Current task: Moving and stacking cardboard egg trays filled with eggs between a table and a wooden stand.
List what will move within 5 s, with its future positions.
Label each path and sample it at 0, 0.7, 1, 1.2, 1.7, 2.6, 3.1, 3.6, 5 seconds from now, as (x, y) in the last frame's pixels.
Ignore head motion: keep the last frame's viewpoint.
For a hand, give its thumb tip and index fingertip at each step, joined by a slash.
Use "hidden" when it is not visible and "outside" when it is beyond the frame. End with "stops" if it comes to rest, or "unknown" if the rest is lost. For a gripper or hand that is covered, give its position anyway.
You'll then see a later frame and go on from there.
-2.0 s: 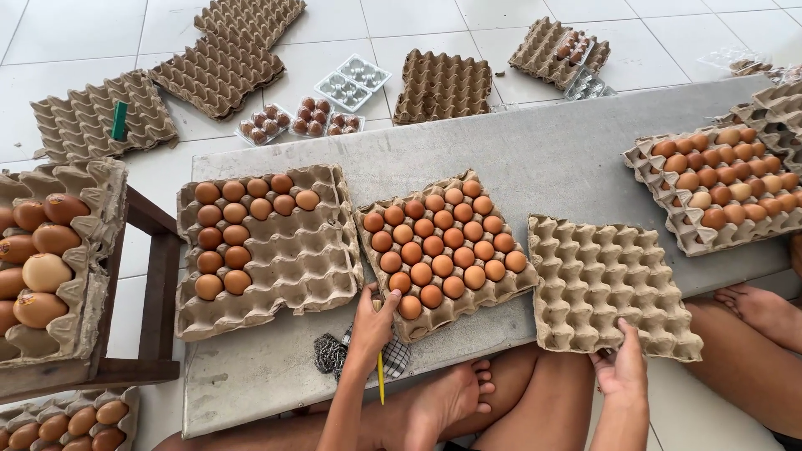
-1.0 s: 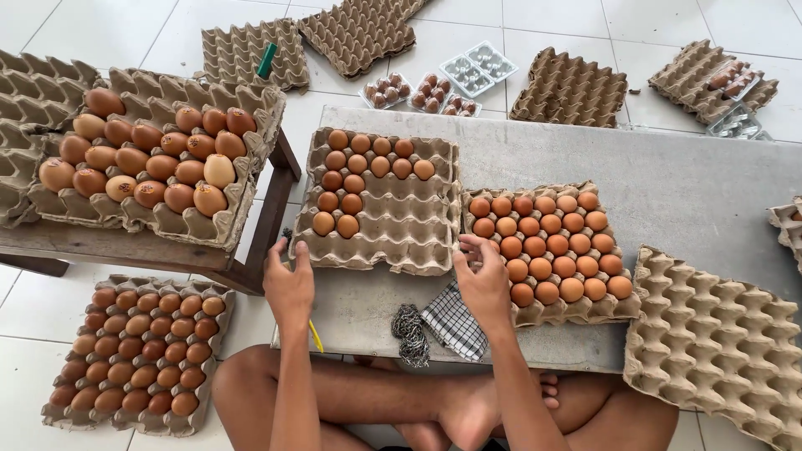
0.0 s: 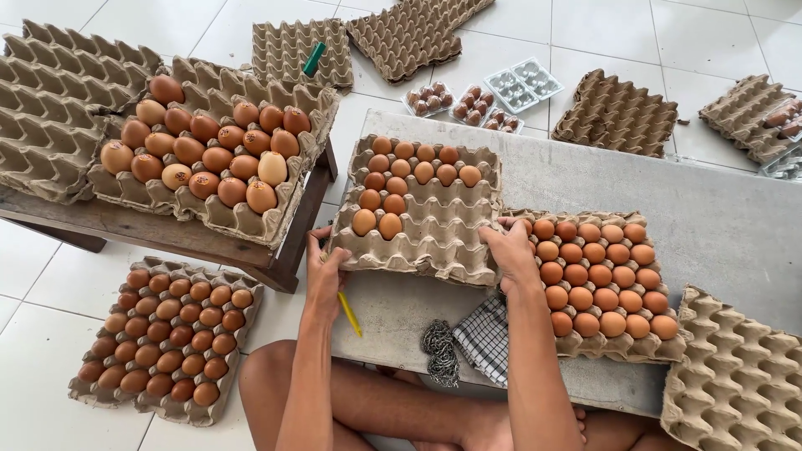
partly filled cardboard egg tray: (420, 207) (429, 203) (435, 208) (435, 209) (368, 172) (199, 117) (203, 124) stops
pale empty egg tray stack: hidden hidden hidden hidden hidden (398, 207) (398, 207) (417, 215) (371, 254)
yellow brush: (347, 309) (356, 311) (354, 325) (350, 331) (276, 326) (158, 265) (173, 279) (280, 341) outside
left hand: (347, 254)/(332, 234) (350, 258)/(334, 233) (352, 267)/(333, 238) (348, 273)/(328, 243) (258, 263)/(233, 228) (118, 204)/(86, 185) (101, 200)/(101, 189) (238, 276)/(232, 273) (298, 394)/(276, 305)
right hand: (476, 236)/(492, 224) (506, 239)/(516, 212) (516, 258)/(531, 227) (522, 265)/(537, 234) (475, 214)/(489, 178) (290, 126)/(295, 101) (372, 132)/(369, 124) (477, 259)/(489, 241) (473, 316)/(504, 292)

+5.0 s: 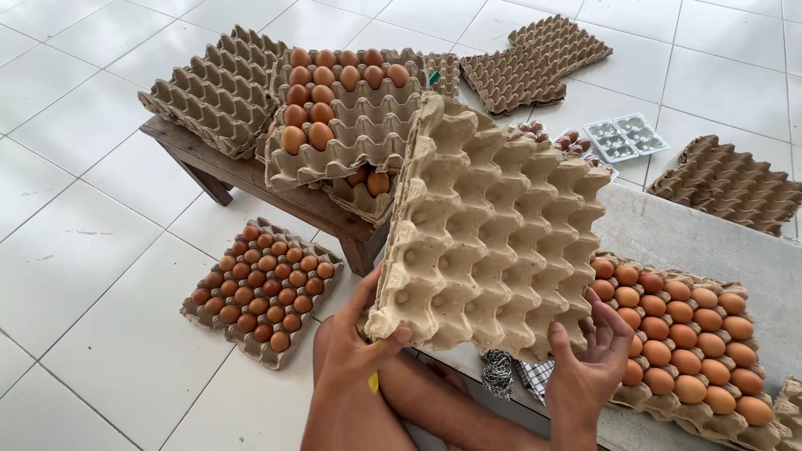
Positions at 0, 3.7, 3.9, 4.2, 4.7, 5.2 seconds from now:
full cardboard tray of eggs: (677, 347) (677, 347) (677, 347) (662, 340) (666, 329) (662, 321)
pale empty egg tray stack: (489, 232) (359, 342) (359, 342) hidden hidden hidden
yellow brush: (373, 380) hidden hidden hidden (514, 353) (508, 394)
left hand: (405, 330)/(390, 262) outside/(565, 446) (498, 348)/(498, 338) (596, 333)/(571, 311) (605, 315)/(579, 304) (588, 336)/(565, 316)
right hand: (554, 322)/(592, 306) (707, 447)/outside (702, 434)/(728, 444) (694, 423)/(727, 444) (680, 411)/(727, 427) (674, 398)/(727, 420)

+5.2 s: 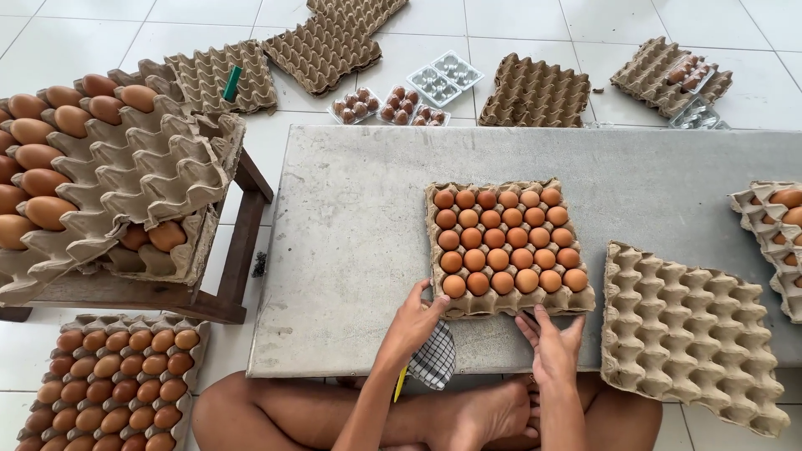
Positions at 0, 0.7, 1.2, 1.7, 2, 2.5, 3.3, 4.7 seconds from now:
full cardboard tray of eggs: (508, 247) (505, 244) (465, 221) (401, 221) (356, 224) (344, 227) (343, 224) (312, 236)
empty cardboard egg tray: (689, 336) (689, 336) (689, 336) (689, 336) (689, 336) (689, 336) (689, 336) (588, 292)
yellow brush: (400, 382) (405, 328) (367, 313) (316, 319) (280, 326) (266, 347) (271, 367) (236, 404)
left hand: (446, 295)/(430, 279) (433, 255)/(436, 257) (399, 243)/(400, 236) (328, 250)/(331, 242) (283, 255)/(288, 245) (271, 267)/(275, 259) (268, 282)/(267, 268) (203, 325)/(210, 312)
right hand: (537, 308)/(580, 304) (557, 305)/(585, 294) (519, 278)/(548, 266) (465, 280)/(482, 257) (425, 289)/(442, 259) (395, 303)/(433, 269) (397, 317)/(423, 275) (503, 309)/(521, 288)

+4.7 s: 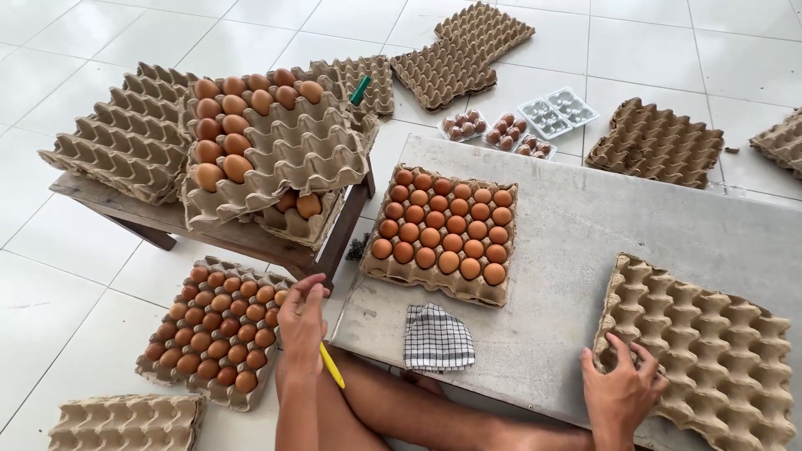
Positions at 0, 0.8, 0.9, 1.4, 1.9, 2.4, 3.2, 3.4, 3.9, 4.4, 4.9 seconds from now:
partly filled cardboard egg tray: (269, 144) (269, 140) (267, 138) (270, 141) (281, 144) (361, 154) (447, 209) (444, 210) (445, 216) stops
yellow brush: (328, 362) (201, 273) (199, 268) (223, 252) (240, 257) (288, 269) (363, 289) (360, 289) (346, 293) (350, 313) (355, 324)
left hand: (317, 287)/(323, 278) (181, 184)/(193, 183) (182, 178)/(195, 174) (192, 177)/(189, 159) (203, 190)/(190, 157) (265, 195)/(257, 159) (368, 227)/(373, 197) (368, 230)/(372, 200) (370, 229)/(380, 205) (369, 230)/(372, 219) (366, 248)/(369, 238)
right hand: (584, 351)/(609, 335) (366, 137)/(377, 134) (358, 137)/(366, 137) (339, 135)/(346, 128) (368, 144)/(369, 130) (450, 179)/(451, 159) (519, 242)/(525, 224) (511, 242)/(517, 225) (507, 247)/(514, 234) (511, 256)/(513, 248) (512, 261)/(509, 260)

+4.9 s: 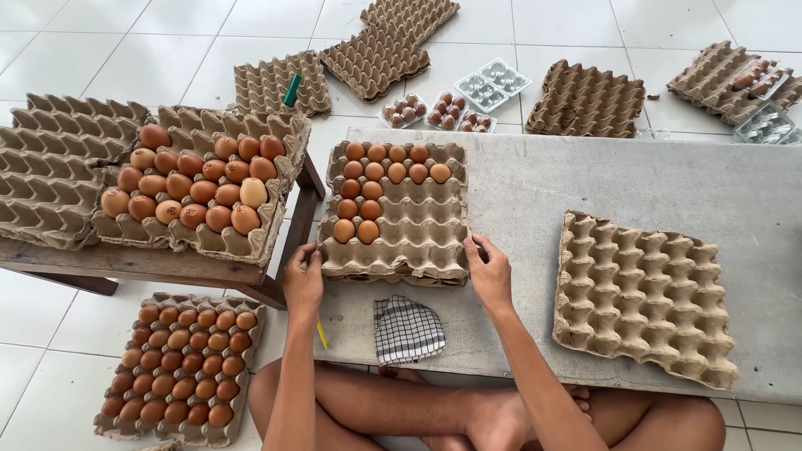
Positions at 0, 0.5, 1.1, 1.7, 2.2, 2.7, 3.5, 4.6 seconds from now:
empty cardboard egg tray: (643, 297) (643, 297) (625, 246) (620, 241) stops
yellow brush: (321, 333) (349, 355) (385, 383) (485, 358) (524, 294) stops
checkered cloth: (407, 330) (407, 330) (407, 330) (407, 330) (411, 329) (437, 320) stops
left hand: (319, 253)/(321, 242) (316, 269)/(318, 270) (350, 347)/(334, 330) (444, 346)/(416, 312) (430, 342)/(390, 314) (442, 393)/(440, 378) (468, 375)/(474, 369) (443, 341)/(432, 311)
right hand: (466, 239)/(463, 239) (506, 276)/(518, 254) (549, 262)/(586, 242) (461, 371)/(449, 344) (514, 315)/(521, 293) (477, 384)/(471, 377) (485, 351)/(478, 348) (508, 332)/(508, 314)

